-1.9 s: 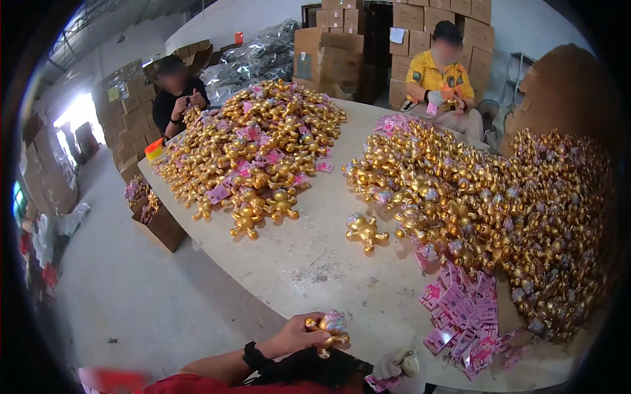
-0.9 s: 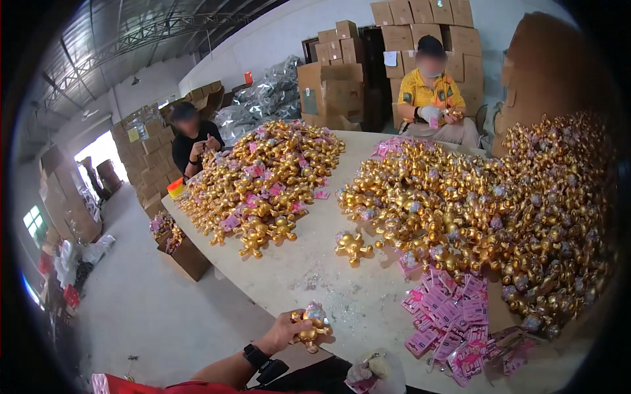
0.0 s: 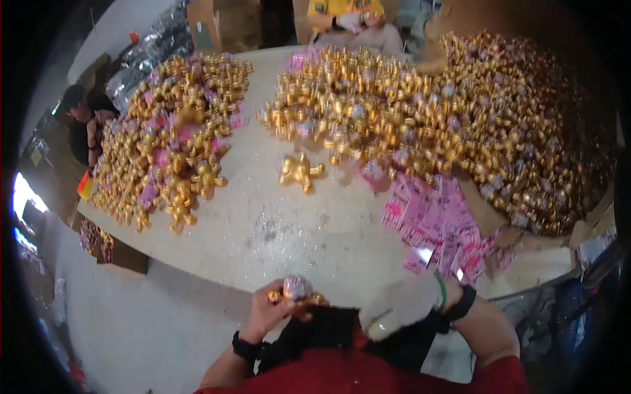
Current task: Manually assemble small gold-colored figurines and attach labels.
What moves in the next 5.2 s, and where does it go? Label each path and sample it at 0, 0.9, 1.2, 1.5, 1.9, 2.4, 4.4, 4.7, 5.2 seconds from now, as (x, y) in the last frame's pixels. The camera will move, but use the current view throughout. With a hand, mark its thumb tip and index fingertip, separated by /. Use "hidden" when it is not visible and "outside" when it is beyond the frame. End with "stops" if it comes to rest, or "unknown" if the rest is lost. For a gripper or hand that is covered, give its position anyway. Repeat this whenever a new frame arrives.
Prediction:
gold figurine with glitter cap: (295, 297) (301, 286) (304, 286) (311, 287) (308, 288) (293, 299) (321, 356) (322, 358) (326, 363)
left hand: (295, 302)/(295, 283) (306, 298)/(307, 277) (309, 291)/(308, 268) (316, 292)/(317, 271) (314, 297)/(315, 276) (299, 310)/(298, 276) (325, 370)/(337, 346) (324, 372)/(337, 349) (325, 377)/(340, 358)
right hand: (375, 338)/(371, 335) (380, 215)/(377, 213) (404, 186)/(407, 188) (408, 170)/(401, 172) (372, 282)/(369, 284) (371, 344)/(368, 343) (353, 357)/(359, 353) (353, 362)/(358, 355) (349, 368)/(357, 362)

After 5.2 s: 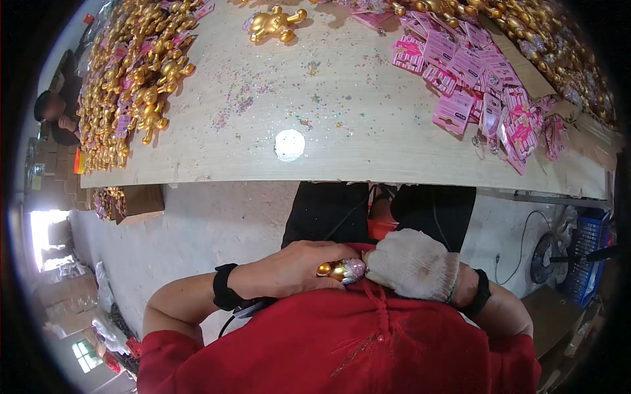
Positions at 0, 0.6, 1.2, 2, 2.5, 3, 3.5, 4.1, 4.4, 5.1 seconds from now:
gold figurine with glitter cap: (341, 270) (346, 279) (349, 286) (269, 215) hidden hidden hidden hidden hidden hidden
gold figurine with glitter cap: (273, 24) (273, 24) (273, 24) (273, 24) (273, 24) (278, 26) (301, 28) stops
pink label tag: hidden hidden hidden hidden hidden hidden (374, 20) (369, 20) (361, 29) hidden
left hand: (341, 290)/(359, 261) (343, 292)/(353, 273) (342, 294)/(357, 277) (260, 205)/(284, 166) (153, 84)/(153, 78) (275, 50)/(273, 19) (393, 53)/(394, 35) (378, 45)/(388, 20) (367, 59)/(374, 44) (306, 47)/(318, 55)
right hand: (371, 276)/(381, 266) (366, 282)/(375, 274) (367, 289)/(373, 283) (380, 181)/(373, 178) (408, 165)/(398, 166) (396, 184)/(388, 179) (394, 190)/(383, 179) (394, 190)/(382, 178) (394, 189)/(381, 177) (402, 176)/(394, 149)

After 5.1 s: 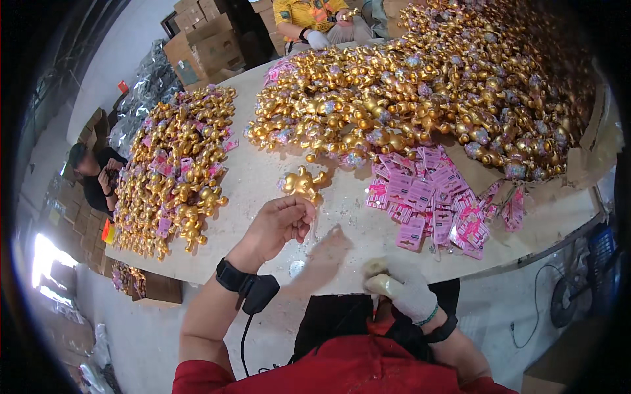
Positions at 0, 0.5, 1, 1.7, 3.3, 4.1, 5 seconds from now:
gold figurine with glitter cap: (302, 183) (302, 183) (302, 183) (297, 183) (313, 267) (314, 270) (316, 275)
left hand: (304, 208)/(311, 214) (339, 269)/(342, 266) (333, 281)/(334, 264) (307, 201)/(307, 187) (312, 260)/(320, 251) (317, 269)/(320, 253) (333, 282)/(330, 260)
right hand: (369, 286)/(365, 269) (324, 286)/(332, 244) (340, 284)/(340, 275) (376, 259)/(370, 261) (357, 300)/(358, 289) (364, 300)/(362, 285) (352, 311)/(354, 302)

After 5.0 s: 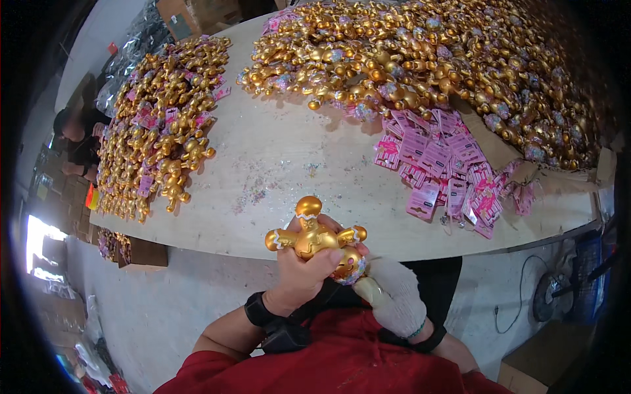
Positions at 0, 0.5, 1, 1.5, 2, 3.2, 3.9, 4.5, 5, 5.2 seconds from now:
gold figurine with glitter cap: (320, 243) (318, 255) (316, 237) (225, 162) hidden hidden hidden hidden hidden hidden
pink label tag: hidden hidden (369, 292) (271, 190) hidden hidden hidden hidden hidden hidden
pink label tag: hidden hidden hidden hidden hidden (364, 223) (372, 242) hidden hidden hidden
left hand: (341, 253)/(336, 226) (345, 270)/(334, 242) (316, 229)/(325, 222) (197, 151)/(217, 144) (312, 175)/(314, 159) (350, 222)/(348, 220) (329, 223)/(330, 224) (321, 262)/(319, 253) (348, 261)/(340, 245) (313, 138)/(303, 128)
right hand: (355, 285)/(358, 275) (349, 286)/(350, 275) (369, 256)/(351, 266) (392, 240)/(381, 234) (377, 255)/(370, 249) (371, 227)/(366, 218) (380, 240)/(376, 226) (323, 279)/(330, 221) (343, 271)/(350, 265) (367, 243)/(366, 232)

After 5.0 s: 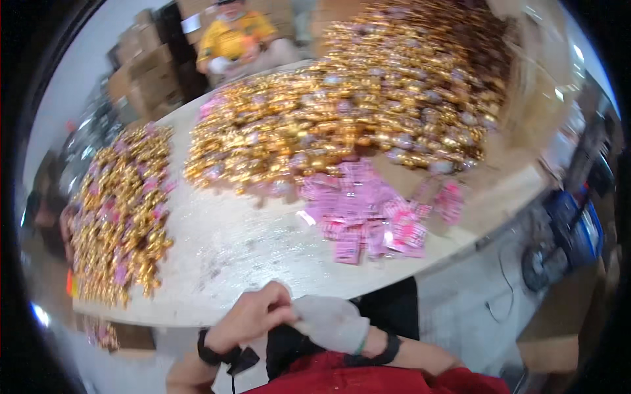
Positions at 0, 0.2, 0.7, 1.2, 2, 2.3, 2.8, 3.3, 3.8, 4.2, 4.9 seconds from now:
gold figurine with glitter cap: hidden hidden (236, 172) (264, 322) (284, 343) (283, 345) (287, 349) (267, 325) hidden hidden hidden
left hand: (292, 313)/(283, 302) (240, 220)/(231, 213) (240, 181)/(233, 165) (247, 319)/(256, 310) (268, 340)/(274, 332) (269, 342)/(275, 334) (281, 348)/(282, 341) (253, 323)/(262, 316) (135, 241)/(138, 235) (244, 190)/(238, 175) (308, 218)/(304, 208)
right hand: (291, 322)/(297, 316) (300, 295)/(300, 286) (321, 278)/(316, 278) (315, 317)/(312, 311) (324, 345)/(327, 339) (322, 347)/(326, 342) (322, 354)/(328, 351) (323, 329)/(312, 318) (329, 295)/(325, 285) (323, 293)/(319, 287) (317, 298)/(314, 288)

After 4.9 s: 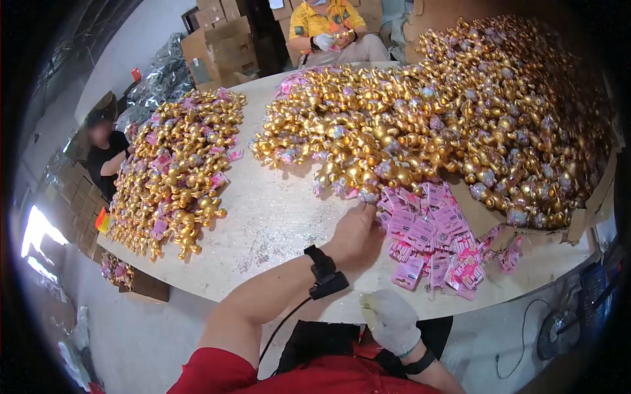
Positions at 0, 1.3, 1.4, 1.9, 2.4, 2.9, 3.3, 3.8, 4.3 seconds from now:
pink label tag: (383, 219) (353, 310) (353, 311) (341, 306) (317, 309) (326, 317) (340, 311) (348, 324) (346, 333)
left hand: (378, 229)/(377, 219) (343, 291)/(361, 287) (343, 292)/(360, 288) (340, 294)/(346, 288) (334, 295)/(348, 303) (338, 304)/(354, 314) (350, 310)/(369, 305) (328, 298)/(345, 292) (320, 305)/(324, 300)
right hand: (365, 312)/(365, 302) (362, 310)/(368, 287) (362, 310)/(368, 285) (378, 297)/(374, 289) (344, 311)/(346, 290) (357, 291)/(358, 277) (355, 313)/(357, 304) (370, 321)/(376, 316) (362, 333)/(369, 325)

